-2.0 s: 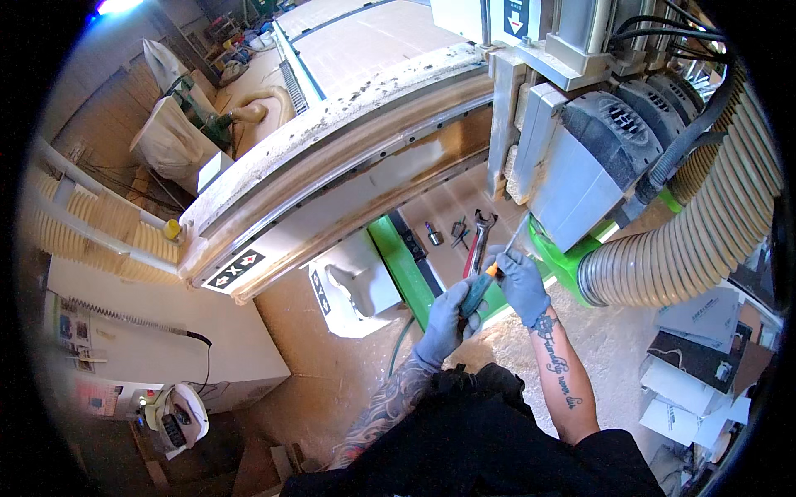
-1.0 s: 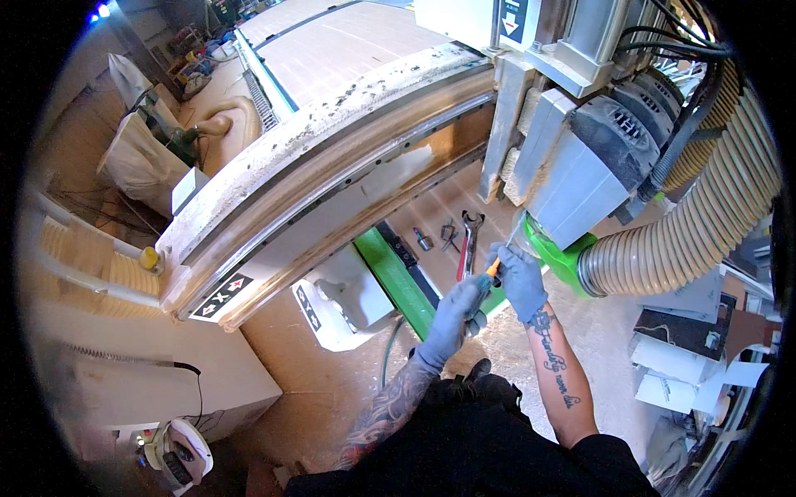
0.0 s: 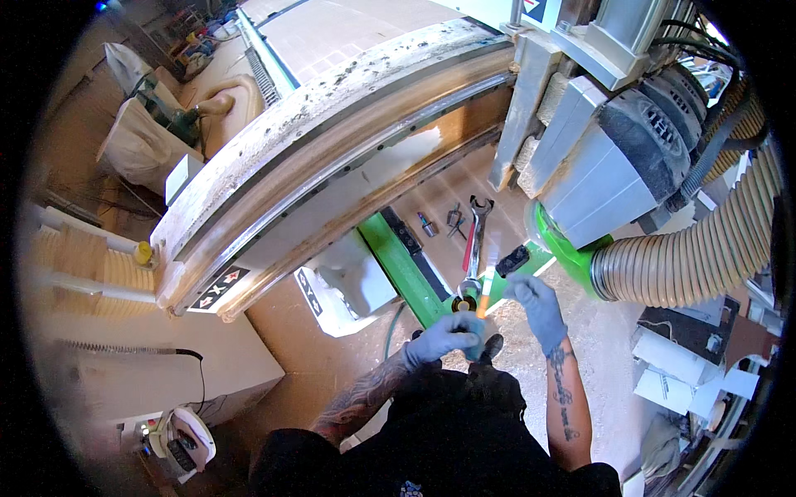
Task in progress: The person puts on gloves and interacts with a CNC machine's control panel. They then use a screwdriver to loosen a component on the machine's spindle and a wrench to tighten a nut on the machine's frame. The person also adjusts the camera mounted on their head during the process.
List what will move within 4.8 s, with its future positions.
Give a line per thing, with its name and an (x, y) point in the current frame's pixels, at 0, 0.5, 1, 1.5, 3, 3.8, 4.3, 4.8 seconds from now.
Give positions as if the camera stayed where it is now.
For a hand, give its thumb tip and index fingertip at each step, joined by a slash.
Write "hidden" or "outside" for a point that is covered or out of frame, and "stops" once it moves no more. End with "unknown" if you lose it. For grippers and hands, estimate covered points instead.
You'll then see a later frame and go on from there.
green and orange screwdriver: (483, 306) (422, 239) (433, 235) stops
green dust shoe with ribbed hose: (573, 258) (573, 258) (578, 258) (564, 290) (627, 301) (558, 358) (601, 339) (604, 343)
left hand: (475, 329)/(482, 323) (433, 249)/(424, 247) (562, 249)/(544, 195) (542, 302)/(531, 263) (460, 435)/(454, 425) (449, 479)/(446, 472) (469, 481)/(464, 474) (545, 445)/(521, 433)
right hand: (521, 283)/(515, 282) (600, 336)/(600, 326) (593, 288)/(615, 272) (585, 325)/(617, 306) (641, 302)/(661, 276) (582, 355)/(599, 325) (616, 336)/(633, 304) (610, 341)/(633, 310)

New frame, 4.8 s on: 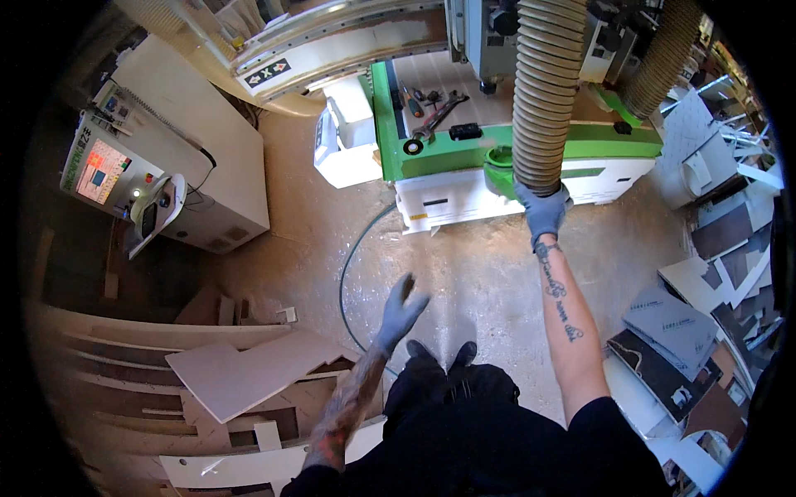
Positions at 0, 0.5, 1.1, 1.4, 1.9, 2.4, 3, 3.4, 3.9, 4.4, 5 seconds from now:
green dust shoe with ribbed hose: (504, 173) (511, 208) (533, 214) (540, 205) (526, 209) (530, 193) (528, 202) (536, 201) (523, 205) (461, 202) (532, 210)
left hand: (427, 297)/(410, 275) (525, 186)/(502, 141) (548, 190)/(517, 157) (539, 191)/(505, 165) (541, 189)/(501, 162) (537, 208)/(496, 171) (530, 213)/(500, 188) (537, 220)/(504, 191) (524, 217)/(490, 183) (459, 207)/(413, 176) (548, 198)/(509, 153)
right hand: (517, 186)/(555, 182) (543, 211)/(547, 202) (539, 183)/(527, 176) (543, 185)/(531, 179) (528, 189)/(520, 176) (530, 198)/(524, 181) (561, 199)/(550, 191) (539, 206)/(535, 189) (531, 222)/(521, 211) (602, 356)/(597, 357) (536, 218)/(553, 182)

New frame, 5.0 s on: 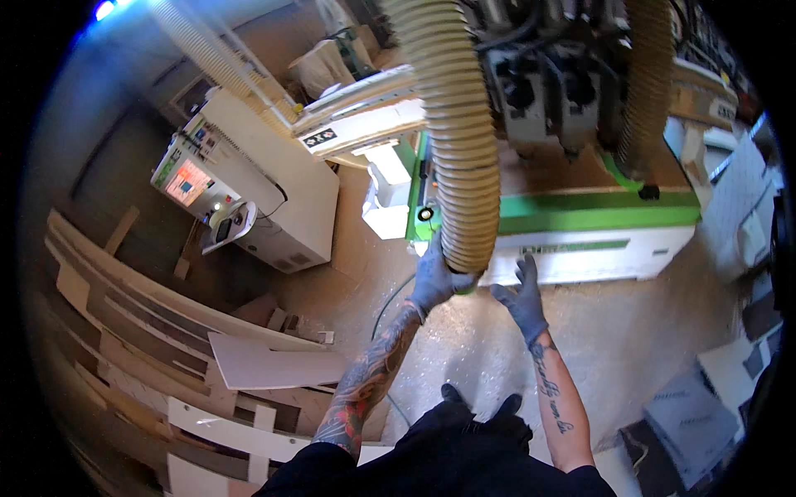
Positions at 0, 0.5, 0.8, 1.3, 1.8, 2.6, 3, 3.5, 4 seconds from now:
green dust shoe with ribbed hose: (464, 281) (394, 249) (346, 179) outside hidden hidden hidden outside outside
left hand: (480, 272)/(454, 229) (362, 274)/(396, 264) (289, 185)/(315, 172) outside unknown
right hand: (490, 290)/(527, 256) (375, 225)/(390, 203) (352, 196)/(366, 169) (520, 264)/(538, 247) (568, 268)/(575, 257) (565, 276)/(563, 272) (559, 277)/(552, 276) (565, 348)/(570, 344) (560, 318)/(562, 310)

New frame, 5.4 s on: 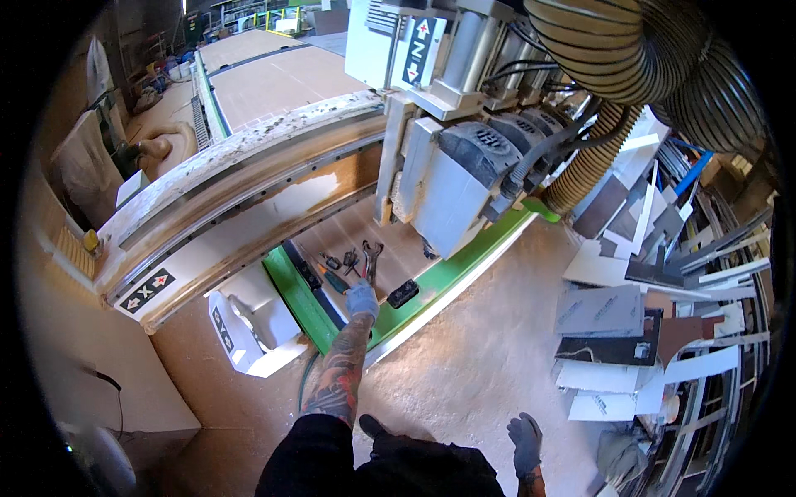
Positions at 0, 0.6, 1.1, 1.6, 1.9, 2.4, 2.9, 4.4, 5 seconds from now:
silver open-end wrench: (371, 271) (377, 293) (441, 340) (495, 349) (482, 340) (462, 310) (458, 285) hidden hidden
red-handled black collet spanner: (366, 270) (385, 281) (446, 343) (461, 350) (448, 340) (445, 282) (440, 261) (446, 260) (445, 250)
left hand: (370, 295)/(366, 289) (394, 307)/(390, 307) (435, 379)/(435, 362) (471, 382)/(469, 363) (451, 378)/(445, 358) (382, 340)/(380, 317) (375, 302)/(373, 279) (345, 214)/(343, 200) (340, 217)/(339, 203)
right hand: (525, 420)/(522, 415) (503, 418)/(501, 412) (459, 361)/(456, 352) (472, 359)/(472, 354) (456, 348)/(453, 348) (436, 281)/(433, 282) (433, 255)/(426, 259) (473, 278)/(469, 277) (475, 266)/(472, 264)

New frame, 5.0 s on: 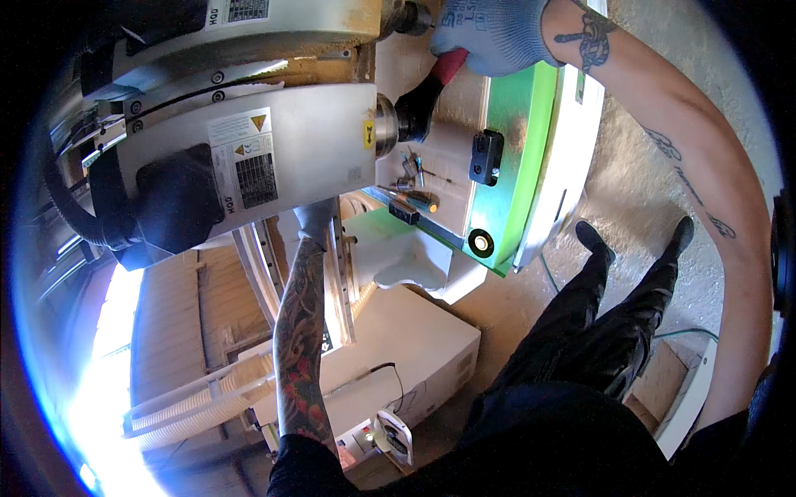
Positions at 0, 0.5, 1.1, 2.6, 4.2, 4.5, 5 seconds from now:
silver open-end wrench: hidden (330, 182) (357, 212) (397, 198) (395, 189) (386, 205) (385, 206)
red-handled black collet spanner: (445, 70) (450, 62) (408, 90) (440, 183) (460, 162) (522, 131) (476, 88)
left hand: (334, 174)/(323, 164) (347, 216)/(345, 207) (367, 134)/(355, 95) (400, 225)/(397, 222) (391, 222)/(390, 222) (388, 216)/(385, 216) (381, 208)/(373, 192)
right hand: (488, 63)/(488, 57) (486, 65)/(503, 49) (468, 42)/(465, 26) (445, 185)/(435, 205) (447, 185)/(449, 181) (532, 145)/(529, 127) (498, 100)/(502, 86)

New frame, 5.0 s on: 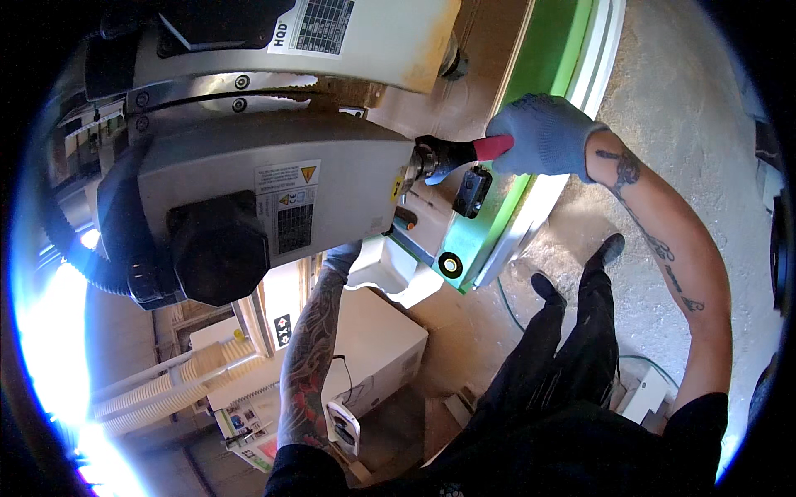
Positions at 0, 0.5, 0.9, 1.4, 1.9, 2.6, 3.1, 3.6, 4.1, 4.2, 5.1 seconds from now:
silver open-end wrench: (368, 225) (368, 227) (390, 218) (397, 229) (369, 194) (389, 186) (402, 182) (373, 215) (396, 218) stops
red-handled black collet spanner: (486, 148) (484, 165) (446, 230) (382, 200) (450, 242) (481, 151) (488, 149) (466, 214) (382, 217) (381, 218) (427, 215)
left hand: (360, 223)/(354, 206) (369, 234)/(366, 227) (388, 252)/(382, 247) (400, 265)/(390, 259) (365, 219)/(360, 221) (349, 218)/(344, 205) (358, 216)/(348, 202) (368, 239)/(362, 237) (389, 258)/(378, 253) (390, 258)/(377, 251) (381, 254)/(376, 248)
right hand: (504, 166)/(509, 149) (499, 183)/(510, 164) (441, 247)/(445, 238) (378, 185)/(367, 175) (446, 260)/(450, 252) (513, 160)/(499, 146) (512, 159)/(497, 140) (463, 229)/(474, 220) (386, 197)/(389, 198) (387, 198)/(392, 197) (432, 175)/(419, 140)

